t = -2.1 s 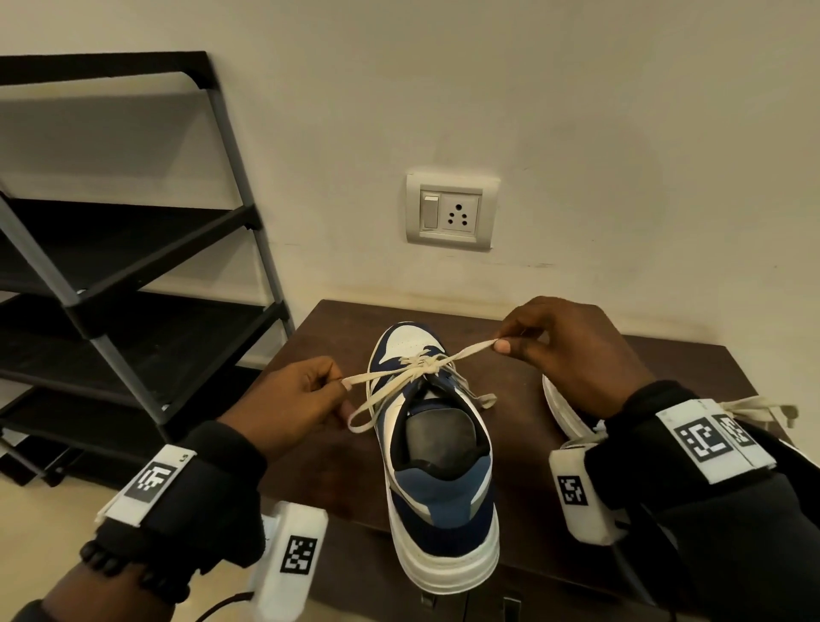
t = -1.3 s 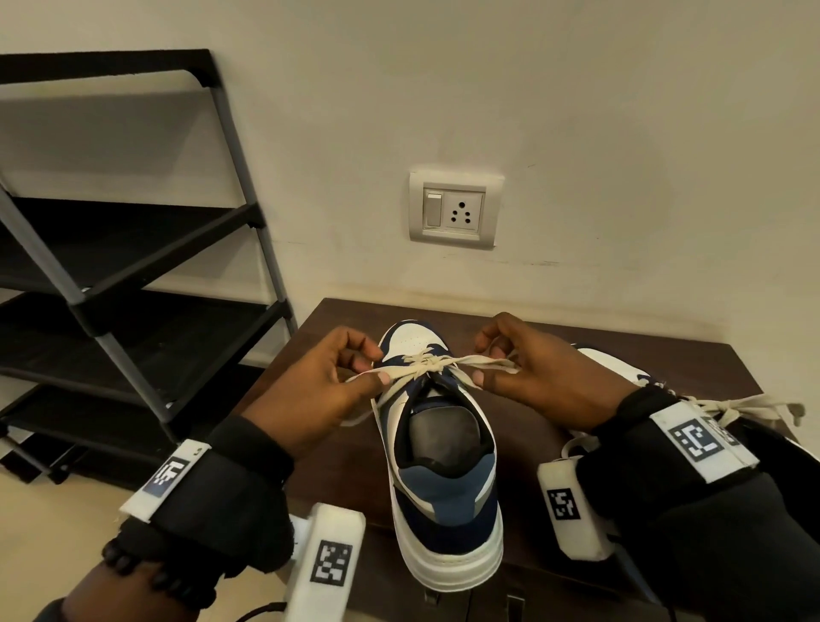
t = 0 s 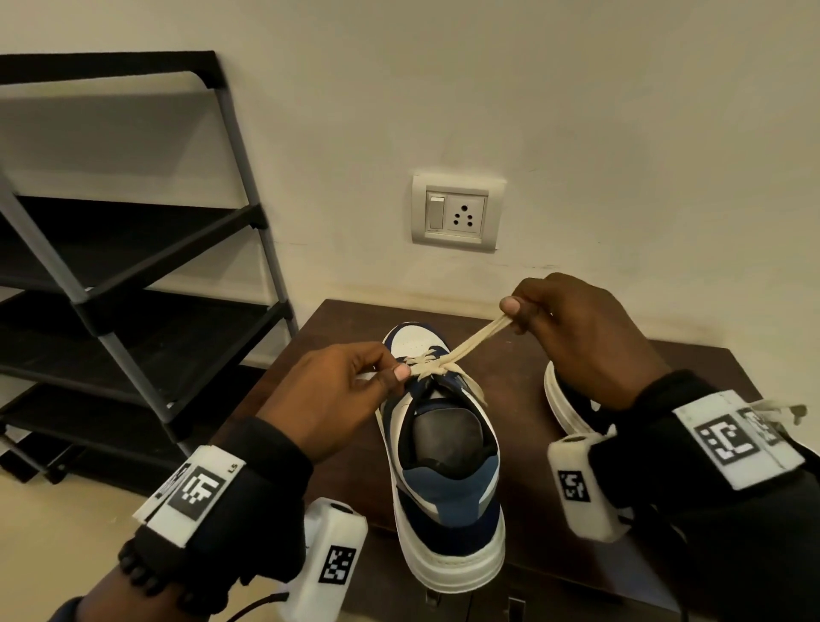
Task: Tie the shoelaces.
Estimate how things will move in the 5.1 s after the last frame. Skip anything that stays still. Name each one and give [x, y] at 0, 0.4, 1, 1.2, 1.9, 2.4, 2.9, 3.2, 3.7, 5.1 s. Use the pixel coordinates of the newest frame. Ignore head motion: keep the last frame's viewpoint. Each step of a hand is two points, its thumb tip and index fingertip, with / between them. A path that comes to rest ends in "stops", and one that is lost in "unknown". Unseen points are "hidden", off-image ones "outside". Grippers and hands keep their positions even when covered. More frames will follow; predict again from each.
left hand: [409, 366]/[401, 392] [405, 383]/[377, 415] [377, 373]/[382, 377] [390, 395]/[409, 372] [394, 362]/[397, 372] [370, 384]/[374, 403] [408, 398]/[413, 377] [355, 395]/[354, 399] [363, 405]/[370, 393] [406, 411]/[393, 426]
right hand: [503, 302]/[510, 334] [498, 314]/[506, 349] [502, 322]/[507, 338] [458, 363]/[459, 358] [453, 365]/[451, 365] [454, 370]/[460, 380] [463, 387]/[455, 375] [522, 365]/[509, 369] [520, 387]/[512, 394] [442, 428]/[433, 422]

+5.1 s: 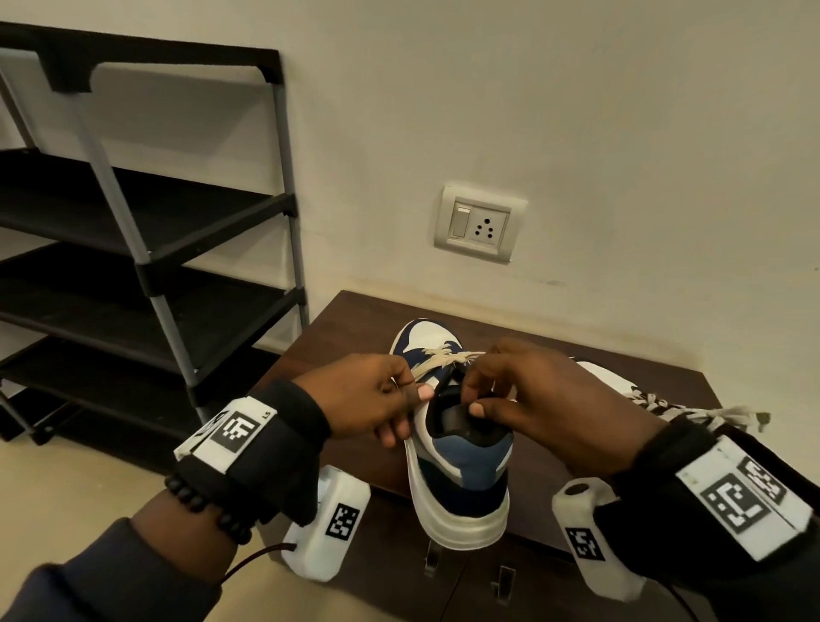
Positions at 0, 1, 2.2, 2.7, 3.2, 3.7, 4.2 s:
blue and white sneaker with cream laces: [451, 430] [449, 429] [451, 415] [453, 413] [455, 413] [448, 378] [417, 348]
left hand: [435, 390]/[419, 402] [447, 398]/[424, 383] [442, 366]/[422, 389] [450, 395]/[422, 381] [455, 402]/[426, 381] [410, 321]/[418, 356] [421, 297]/[417, 309]
right hand: [468, 404]/[460, 399] [496, 403]/[484, 435] [441, 419]/[445, 419] [458, 415]/[456, 410] [465, 404]/[463, 402] [461, 386]/[467, 389] [449, 414]/[446, 410]

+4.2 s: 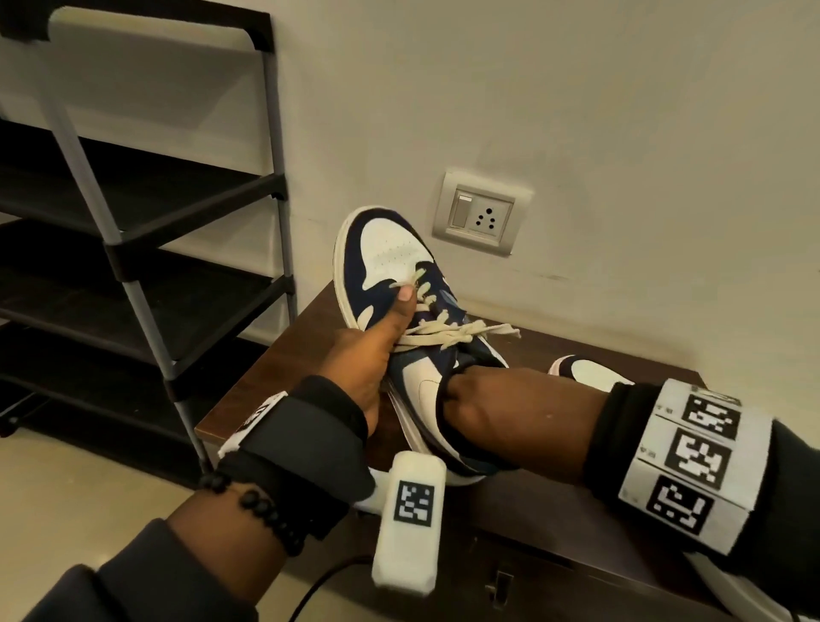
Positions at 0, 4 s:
blue and white sneaker with cream laces: [416, 344] [450, 350]
left hand: [424, 290]/[417, 303] [382, 301]/[412, 322]
right hand: [451, 416]/[446, 411] [539, 476]/[540, 479]

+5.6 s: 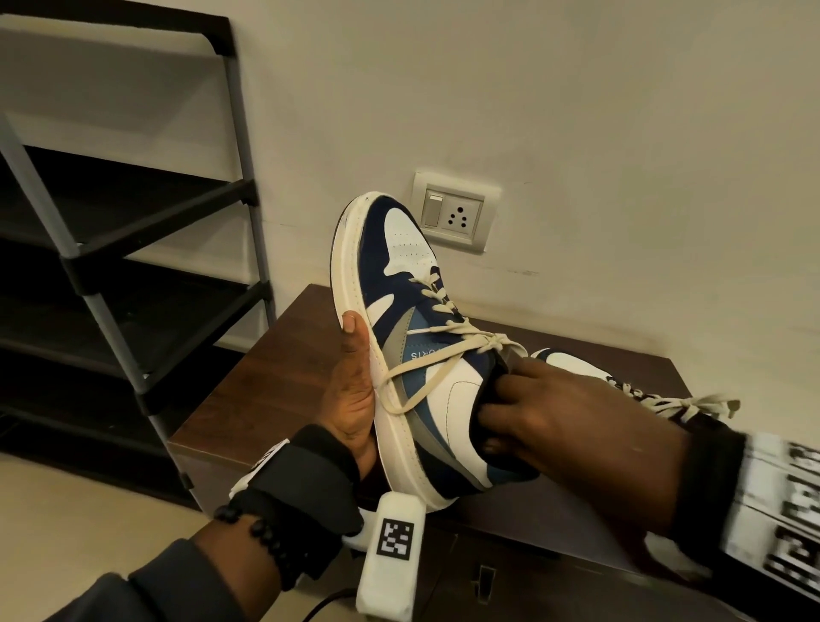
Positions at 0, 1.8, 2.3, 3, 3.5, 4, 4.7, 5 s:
blue and white sneaker with cream laces: [420, 353] [425, 357] [420, 358] [413, 359] [414, 356] [414, 350] [417, 382] [415, 391]
left hand: [363, 313]/[394, 330] [348, 319]/[411, 319] unknown
right hand: [498, 459]/[488, 450] [467, 440]/[468, 436] unknown

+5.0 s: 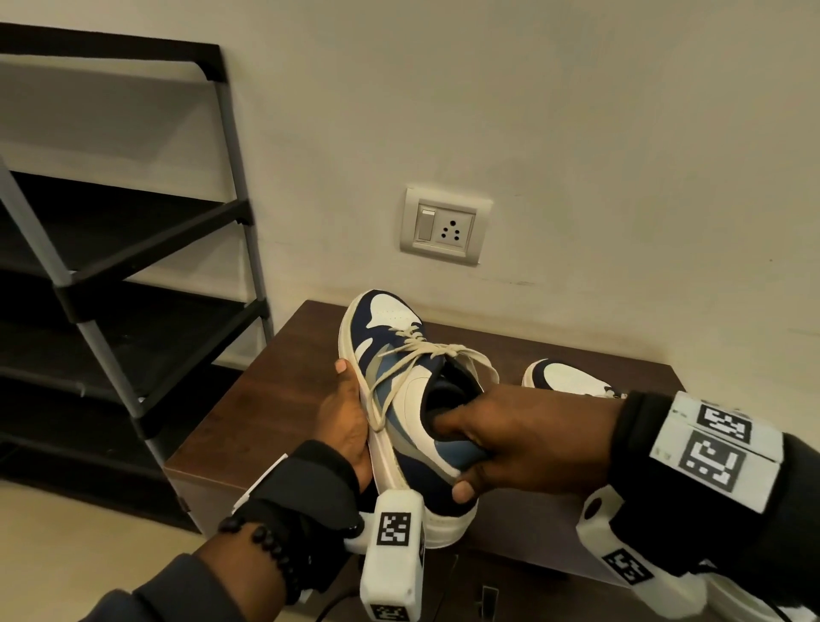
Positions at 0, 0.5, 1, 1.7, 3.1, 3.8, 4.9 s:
blue and white sneaker with cream laces: [411, 408] [415, 414] [417, 412] [429, 421] [423, 415] stops
left hand: [345, 358]/[388, 367] [381, 331]/[379, 354] [485, 441]/[461, 404] [482, 418]/[454, 404] [419, 360]/[401, 353] [412, 341]/[382, 364] [650, 472]/[628, 465]
right hand: [443, 492]/[438, 455] [493, 347]/[485, 329] [532, 376]/[519, 364] [636, 364]/[610, 366] [424, 379]/[421, 345] [423, 335]/[427, 347] [777, 374]/[775, 414]

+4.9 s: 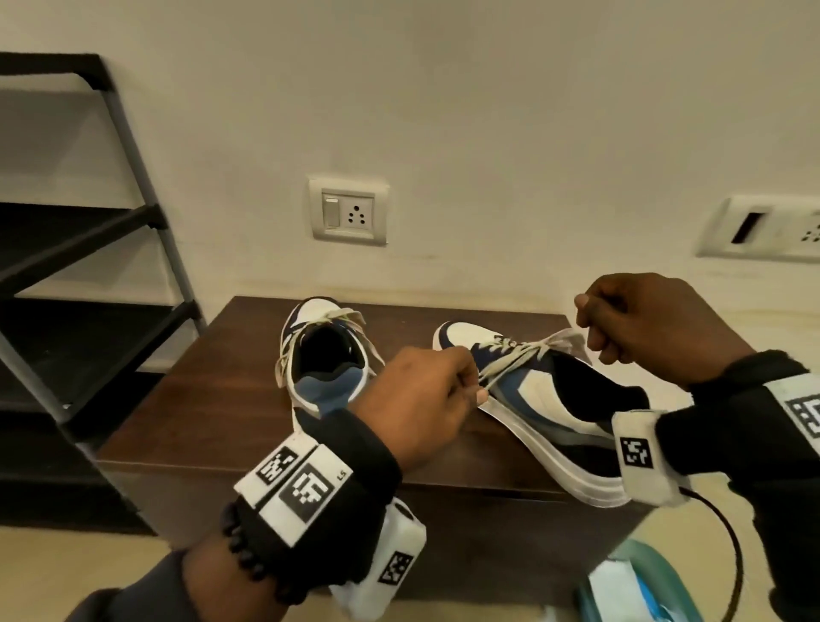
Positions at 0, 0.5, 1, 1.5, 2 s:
blue and white sneaker with cream laces: [545, 404] [532, 421] [525, 420] [530, 424] [501, 418]
left hand: [491, 386]/[480, 386] [549, 407]/[508, 365] [544, 410]/[505, 363] [520, 401]/[523, 336] [499, 367]/[505, 348]
right hand: [585, 299]/[586, 330] [552, 395]/[533, 403] [532, 416]/[524, 386] [526, 378]/[506, 377] [508, 368]/[505, 359]

